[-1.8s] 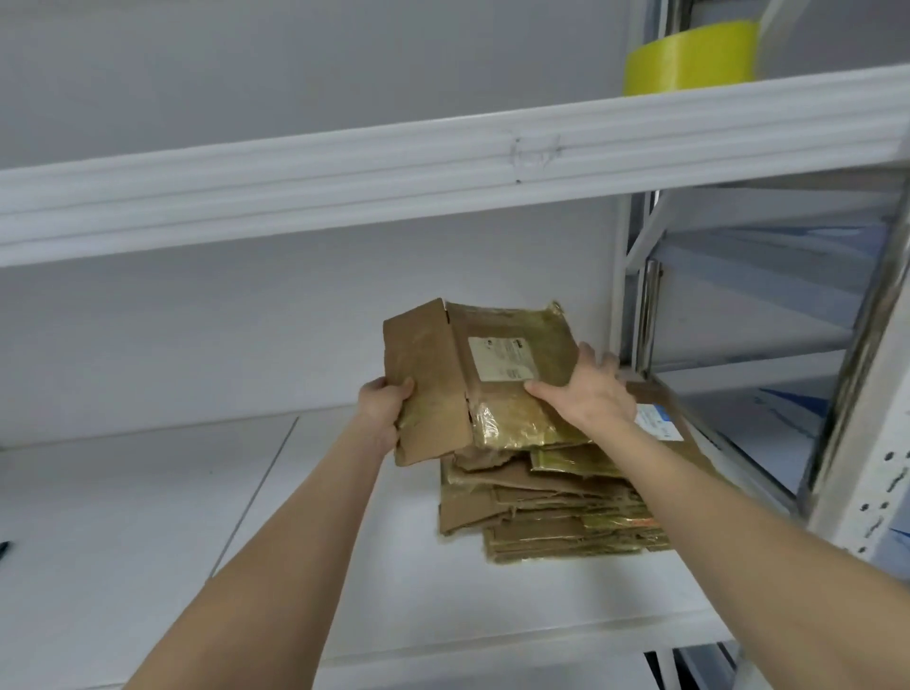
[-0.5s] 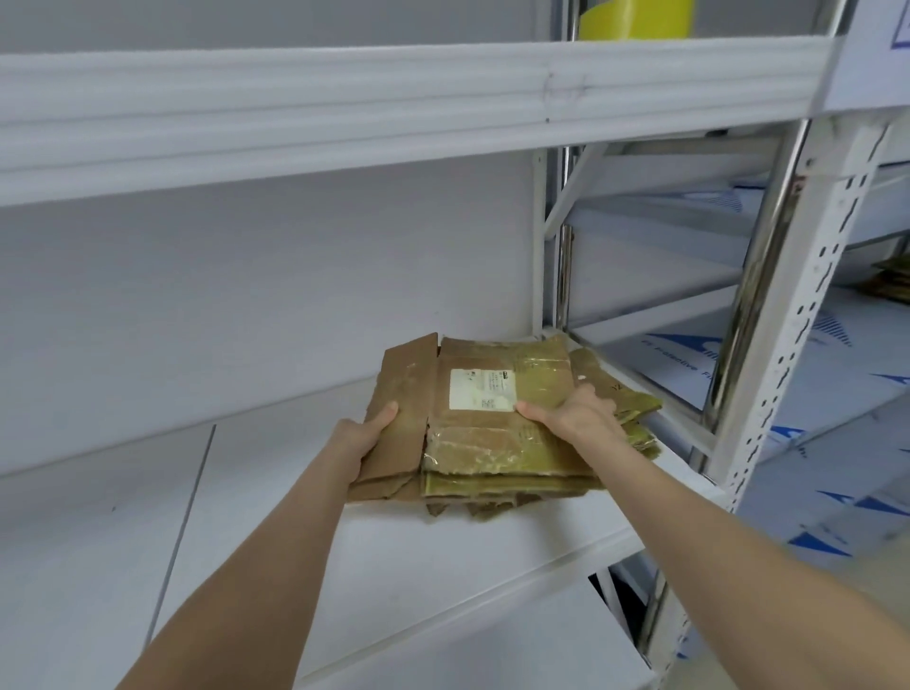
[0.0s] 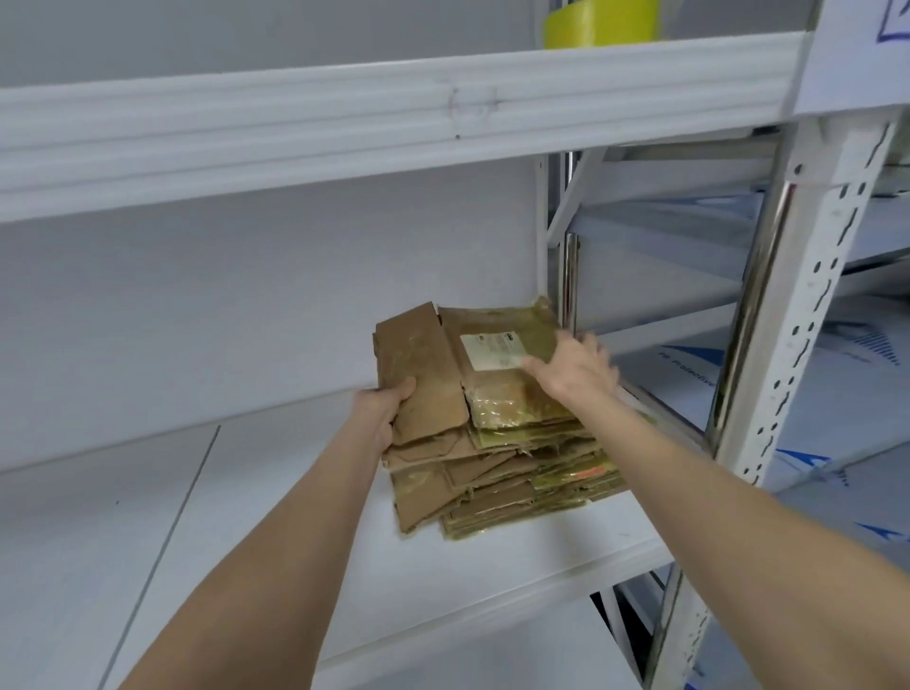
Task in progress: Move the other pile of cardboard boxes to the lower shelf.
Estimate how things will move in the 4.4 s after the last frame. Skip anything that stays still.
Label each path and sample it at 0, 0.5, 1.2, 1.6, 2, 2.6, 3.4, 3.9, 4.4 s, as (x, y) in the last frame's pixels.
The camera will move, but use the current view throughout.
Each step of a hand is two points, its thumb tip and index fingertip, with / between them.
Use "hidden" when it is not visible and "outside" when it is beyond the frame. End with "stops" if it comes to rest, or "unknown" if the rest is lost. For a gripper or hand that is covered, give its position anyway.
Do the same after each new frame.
flattened cardboard boxes with cream label: (472, 376) (506, 393) (345, 389) (190, 519) (206, 544) (207, 587) (207, 587) (207, 587) (200, 633)
flattened cardboard boxes with torn white labels: (569, 413) (569, 413) (569, 413) (569, 413) (569, 413) (537, 404) (121, 481) (118, 561) (145, 554)
left hand: (423, 378)/(403, 397) (455, 399)/(441, 423) (263, 420)/(263, 420) (103, 543)/(95, 556) (187, 489)/(185, 473) (470, 419)/(457, 424) (142, 466)/(120, 485) (143, 569)/(131, 578) (133, 526)/(127, 578)
right hand: (520, 353)/(562, 331) (544, 391)/(584, 387) (425, 365)/(476, 368) (288, 495)/(336, 479) (330, 460)/(344, 439) (507, 414)/(514, 418) (281, 440)/(329, 426) (283, 535)/(335, 500) (288, 508)/(334, 496)

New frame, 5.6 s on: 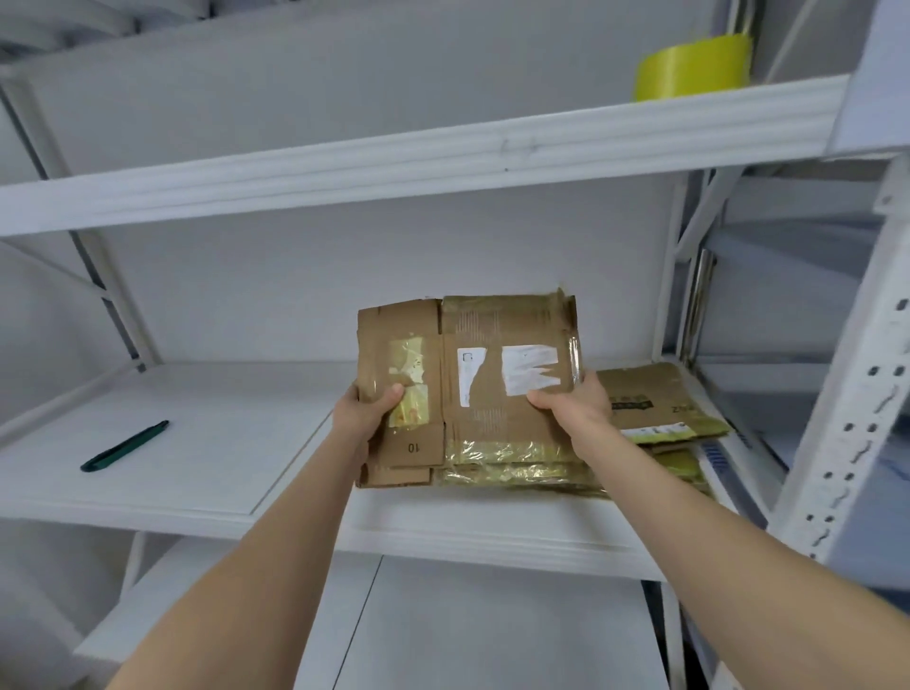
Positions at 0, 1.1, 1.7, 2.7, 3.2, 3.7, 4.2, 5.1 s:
flattened cardboard boxes with torn white labels: (466, 391) (737, 477) outside outside outside outside outside outside
left hand: (403, 385)/(384, 388) (696, 498)/(592, 452) outside outside outside outside outside outside
right hand: (522, 394)/(569, 375) outside outside outside outside outside outside outside

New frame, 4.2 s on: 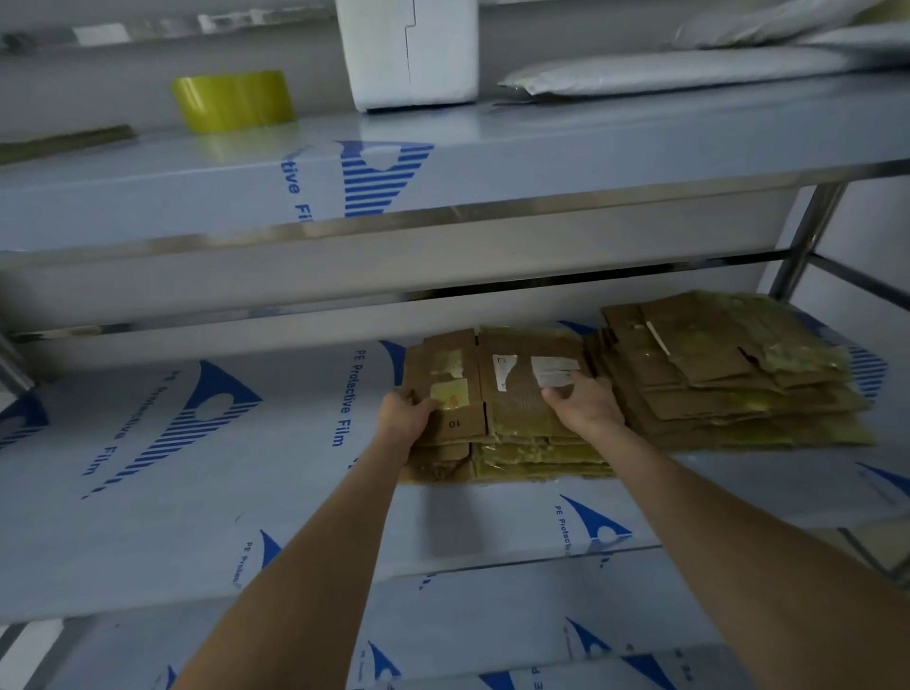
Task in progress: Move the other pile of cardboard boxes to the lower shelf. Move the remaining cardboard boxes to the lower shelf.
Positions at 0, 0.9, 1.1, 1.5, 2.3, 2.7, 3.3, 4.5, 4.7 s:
flattened cardboard boxes with torn white labels: (495, 401) (492, 399) (498, 392) (499, 385) (502, 374) (501, 368) (501, 368) hidden hidden
left hand: (435, 399)/(417, 393) (483, 406)/(448, 369) (483, 401)/(456, 364) (500, 397)/(496, 366) (508, 473)/(499, 397) (392, 576)/(376, 469) outside outside outside
right hand: (544, 387)/(567, 377) (533, 483)/(529, 396) (533, 471)/(535, 391) (538, 463)/(540, 384) (569, 476)/(572, 389) (491, 547)/(476, 437) outside outside outside

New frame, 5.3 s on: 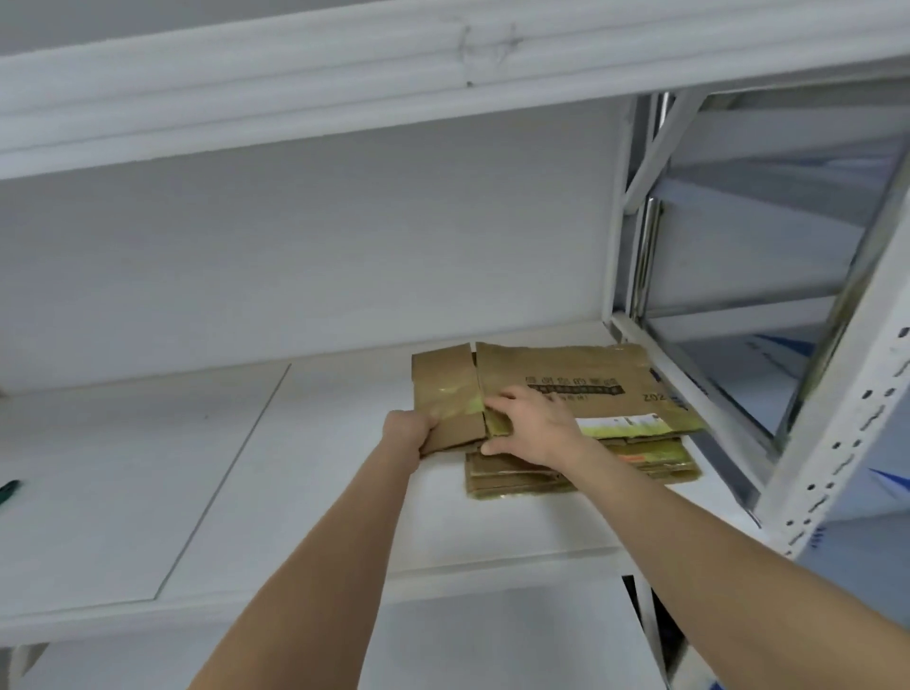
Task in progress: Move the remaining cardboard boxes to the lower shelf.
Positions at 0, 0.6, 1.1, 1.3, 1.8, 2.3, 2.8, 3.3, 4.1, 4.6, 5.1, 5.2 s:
flattened cardboard box printed Z02: (552, 391) (474, 338) (274, 406) (286, 432) (323, 477) (326, 465) stops
stack of flattened cardboard boxes with yellow label: (583, 469) (583, 469) (583, 469) (583, 469) (583, 469) (583, 469) (555, 418) (553, 368) (554, 392) (561, 423) (518, 352) (472, 347)
left hand: (442, 421)/(430, 425) (337, 337)/(370, 347) (196, 358)/(198, 363) (212, 377)/(217, 381) (298, 454)/(299, 446) (478, 415)/(458, 379) (507, 421)/(482, 415) (484, 361)/(447, 349) (485, 378)/(477, 373) (498, 428)/(492, 434) (442, 343)/(435, 353) (385, 345)/(384, 355)
right hand: (480, 442)/(484, 393) (477, 379)/(444, 333) (307, 360)/(352, 302) (318, 401)/(338, 396) (382, 453)/(389, 445) (506, 406)/(524, 375) (600, 417)/(635, 403) (617, 359)/(649, 345) (607, 394)/(644, 392) (601, 423)/(652, 414) (573, 370)/(623, 366) (530, 361)/(584, 352)

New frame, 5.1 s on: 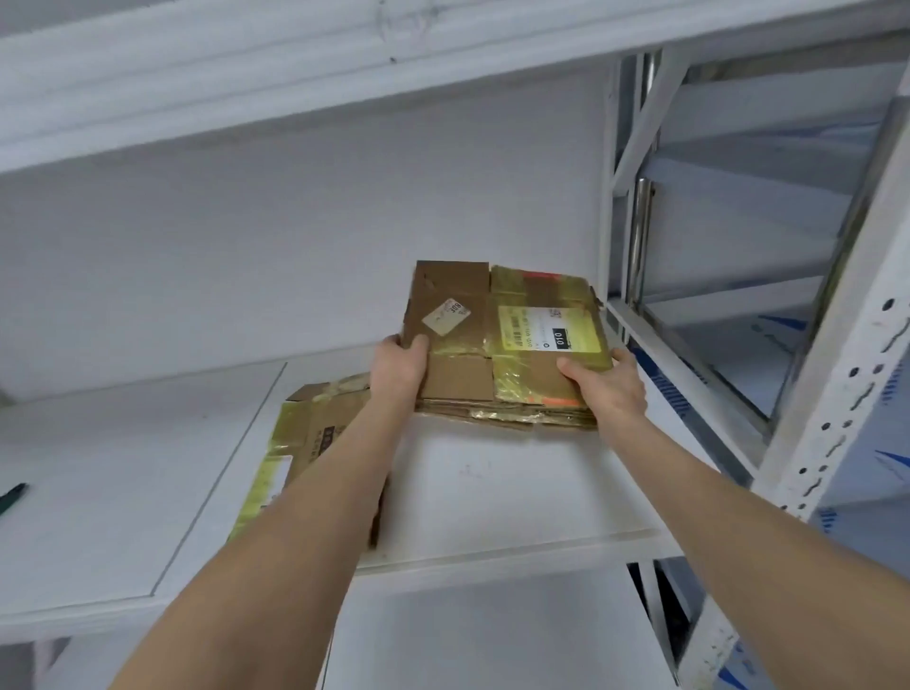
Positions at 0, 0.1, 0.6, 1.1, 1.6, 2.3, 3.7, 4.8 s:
flattened cardboard box printed Z02: (313, 448) (313, 448) (313, 448) (313, 448) (313, 448) (313, 448) (510, 391) (523, 436)
stack of flattened cardboard boxes with yellow label: (502, 341) (454, 338) (311, 408) (319, 439) (350, 394) (531, 426) (619, 461) (433, 440)
left hand: (422, 335)/(418, 346) (364, 339)/(366, 350) (220, 429)/(219, 424) (237, 461)/(230, 459) (265, 407)/(253, 395) (398, 412)/(393, 413) (454, 399)/(447, 379) (478, 423)/(459, 446)
right hand: (556, 357)/(609, 352) (511, 349)/(570, 339) (364, 414)/(414, 395) (369, 440)/(413, 422) (415, 408)/(455, 387) (505, 421)/(515, 406) (528, 387)/(562, 363) (547, 410)/(595, 411)

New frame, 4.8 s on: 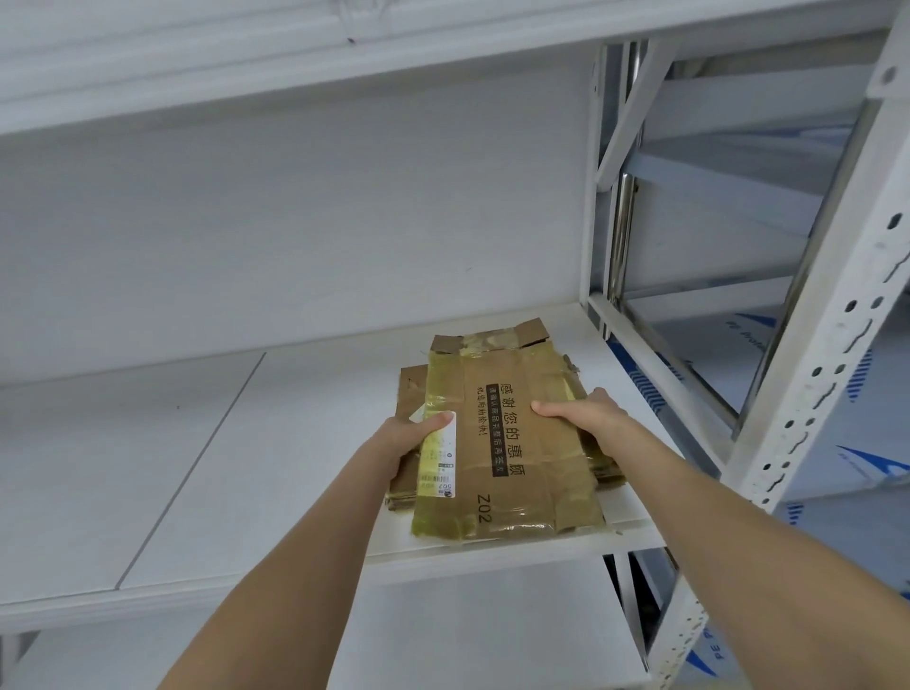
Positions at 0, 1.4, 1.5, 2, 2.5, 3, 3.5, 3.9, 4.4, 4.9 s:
flattened cardboard box printed Z02: (500, 431) (376, 629) (416, 671) outside outside outside outside outside outside outside
stack of flattened cardboard boxes with yellow label: (409, 434) (276, 478) (307, 479) (555, 484) outside outside outside outside outside outside
left hand: (456, 417)/(436, 440) (348, 538)/(327, 518) (380, 558)/(359, 521) (640, 614)/(562, 545) outside/(896, 570) outside outside outside outside outside
right hand: (524, 405)/(574, 407) (486, 528)/(577, 499) (521, 562)/(622, 523) (876, 649)/outside outside outside outside outside outside outside

